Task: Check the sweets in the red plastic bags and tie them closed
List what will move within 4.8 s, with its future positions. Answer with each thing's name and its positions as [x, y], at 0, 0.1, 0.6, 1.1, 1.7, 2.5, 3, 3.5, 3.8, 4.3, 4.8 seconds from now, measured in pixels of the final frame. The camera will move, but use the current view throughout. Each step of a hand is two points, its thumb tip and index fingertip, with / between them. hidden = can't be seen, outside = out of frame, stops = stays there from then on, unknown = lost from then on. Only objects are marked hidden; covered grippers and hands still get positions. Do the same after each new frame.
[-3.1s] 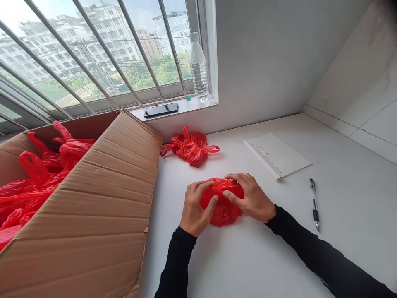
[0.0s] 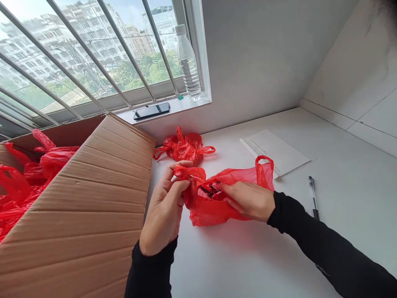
red plastic bag of sweets: [223, 199] [225, 199] [229, 199] [229, 204] [230, 206] [229, 204] [230, 204] [229, 200] stops
left hand: [193, 179]/[191, 165] [198, 179]/[194, 164] [200, 181]/[193, 189] [200, 189]/[202, 202] [201, 192]/[202, 182] [204, 186]/[204, 177] [211, 189]/[206, 189] [203, 188]/[201, 191] [211, 187]/[209, 169] [211, 190]/[209, 169] [208, 187]/[208, 176]
right hand: [228, 199]/[219, 195] [229, 200]/[224, 195] [236, 199]/[230, 191] [240, 204]/[231, 199] [239, 189]/[236, 192] [248, 202]/[253, 211] [236, 188]/[241, 191] [239, 182]/[240, 184] [237, 187]/[236, 182] [230, 195]/[230, 197] [226, 183]/[215, 181]

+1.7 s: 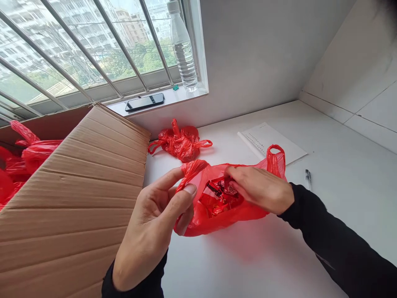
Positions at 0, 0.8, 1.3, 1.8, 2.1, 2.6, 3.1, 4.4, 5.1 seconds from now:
left hand: [195, 186]/[197, 176] [198, 180]/[198, 170] [206, 183]/[200, 183] [198, 182]/[195, 185] [206, 181]/[205, 163] [206, 184]/[205, 162] [202, 181]/[203, 169] [207, 186]/[210, 166] [208, 187]/[208, 162]
right hand: [236, 183]/[232, 186] [245, 195]/[249, 204] [232, 182]/[238, 185] [235, 176]/[237, 178] [234, 181]/[232, 176] [226, 189]/[227, 191] [223, 177]/[211, 175] [220, 185]/[222, 184] [215, 184]/[206, 187]

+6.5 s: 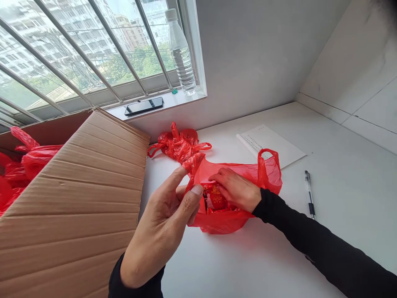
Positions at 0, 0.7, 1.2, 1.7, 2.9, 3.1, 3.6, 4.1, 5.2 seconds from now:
left hand: [203, 185]/[203, 172] [204, 180]/[197, 164] [209, 185]/[203, 164] [208, 181]/[202, 166] [207, 183]/[201, 169] [208, 183]/[202, 168] [208, 184]/[200, 165] [213, 217]/[197, 184] [213, 205]/[210, 178]
right hand: [220, 187]/[210, 184] [232, 185]/[223, 183] [228, 182]/[226, 181] [233, 179]/[229, 180] [235, 182]/[233, 183] [234, 180]/[234, 181] [237, 175]/[237, 176] [244, 203]/[243, 200] [231, 190]/[233, 191]

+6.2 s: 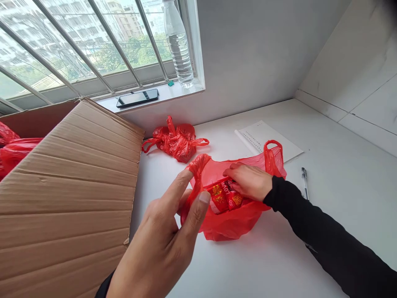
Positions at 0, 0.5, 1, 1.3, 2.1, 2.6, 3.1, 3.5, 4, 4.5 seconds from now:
left hand: [206, 198]/[202, 174] [208, 192]/[204, 168] [209, 196]/[203, 168] [207, 195]/[204, 168] [205, 197]/[202, 171] [204, 197]/[202, 169] [205, 204]/[198, 174] [204, 206]/[201, 174] [205, 206]/[198, 173] [205, 202]/[203, 174]
right hand: [233, 182]/[227, 178] [233, 178]/[229, 179] [239, 175]/[236, 177] [241, 173]/[240, 175] [227, 181]/[220, 179] [234, 192]/[232, 189] [230, 217]/[224, 210] [225, 216]/[223, 214] [236, 179]/[231, 178] [233, 179]/[232, 179]

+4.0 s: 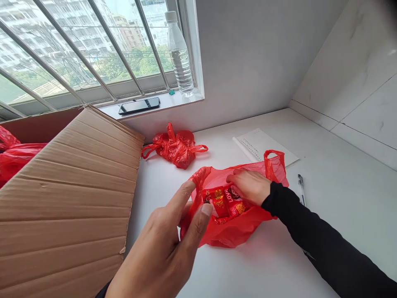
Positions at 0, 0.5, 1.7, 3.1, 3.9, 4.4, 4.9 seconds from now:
left hand: [205, 212]/[199, 179] [206, 208]/[204, 180] [202, 209]/[190, 177] [203, 206]/[196, 172] [204, 207]/[198, 173] [202, 204]/[193, 173] [199, 208]/[189, 174]
right hand: [235, 185]/[231, 185] [232, 185]/[231, 185] [235, 193]/[238, 190] [225, 197]/[220, 196] [228, 231]/[230, 226] [224, 232]/[228, 232] [222, 199]/[221, 198]

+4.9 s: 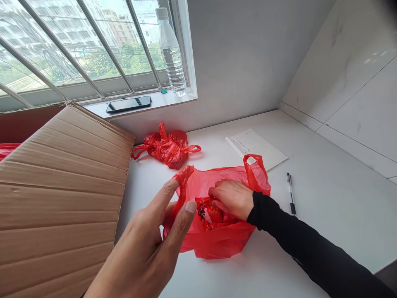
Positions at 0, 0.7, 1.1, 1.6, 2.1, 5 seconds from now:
red plastic bag of sweets: [217, 214] [217, 215] [218, 217] [217, 217] [217, 217] [237, 228]
right hand: [215, 200]/[214, 198] [212, 204]/[209, 202] [211, 203]/[206, 205] [212, 206]/[203, 207] [207, 205]/[202, 205] [207, 295]/[191, 288]

